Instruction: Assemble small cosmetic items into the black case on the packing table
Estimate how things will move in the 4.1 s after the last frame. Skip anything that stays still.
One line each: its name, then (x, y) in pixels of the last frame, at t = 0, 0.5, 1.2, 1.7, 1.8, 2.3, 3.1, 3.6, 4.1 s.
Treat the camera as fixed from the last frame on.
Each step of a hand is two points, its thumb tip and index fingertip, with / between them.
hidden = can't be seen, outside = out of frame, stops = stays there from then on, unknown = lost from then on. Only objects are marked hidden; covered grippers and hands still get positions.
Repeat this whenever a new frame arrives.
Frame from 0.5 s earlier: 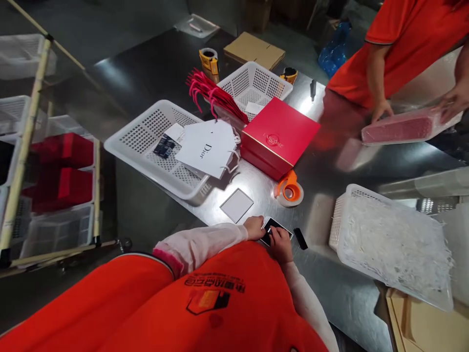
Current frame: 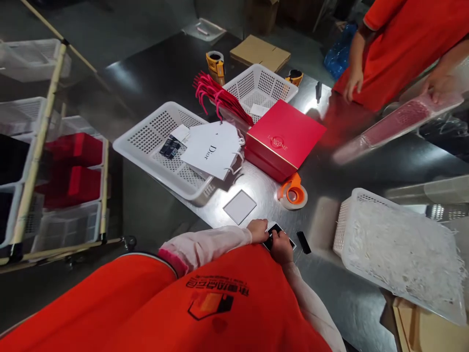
black case with white rim: (278, 238) (276, 240) (272, 238) (273, 245) (272, 245) (270, 247) (267, 243) stops
left hand: (266, 233)/(266, 230) (265, 236)/(266, 232) (264, 236)/(266, 232) (269, 246)/(273, 243) (271, 243)/(270, 244) (267, 244)/(268, 243) (263, 247)/(265, 247) (262, 249)/(270, 249) (260, 249)/(266, 252)
right hand: (272, 240)/(272, 231) (273, 241)/(272, 231) (271, 243)/(270, 237) (266, 255)/(285, 235) (265, 257)/(283, 235) (272, 254)/(280, 237) (265, 255)/(274, 237) (266, 256)/(275, 239) (267, 255)/(278, 240)

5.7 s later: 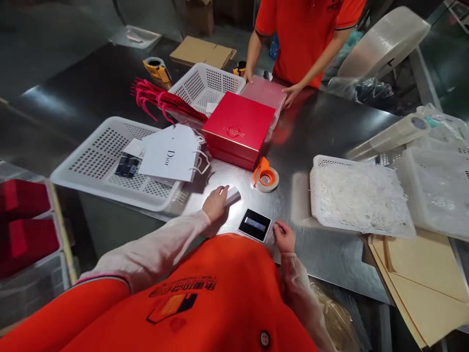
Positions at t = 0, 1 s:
left hand: (221, 200)/(228, 189) (224, 211)/(226, 194)

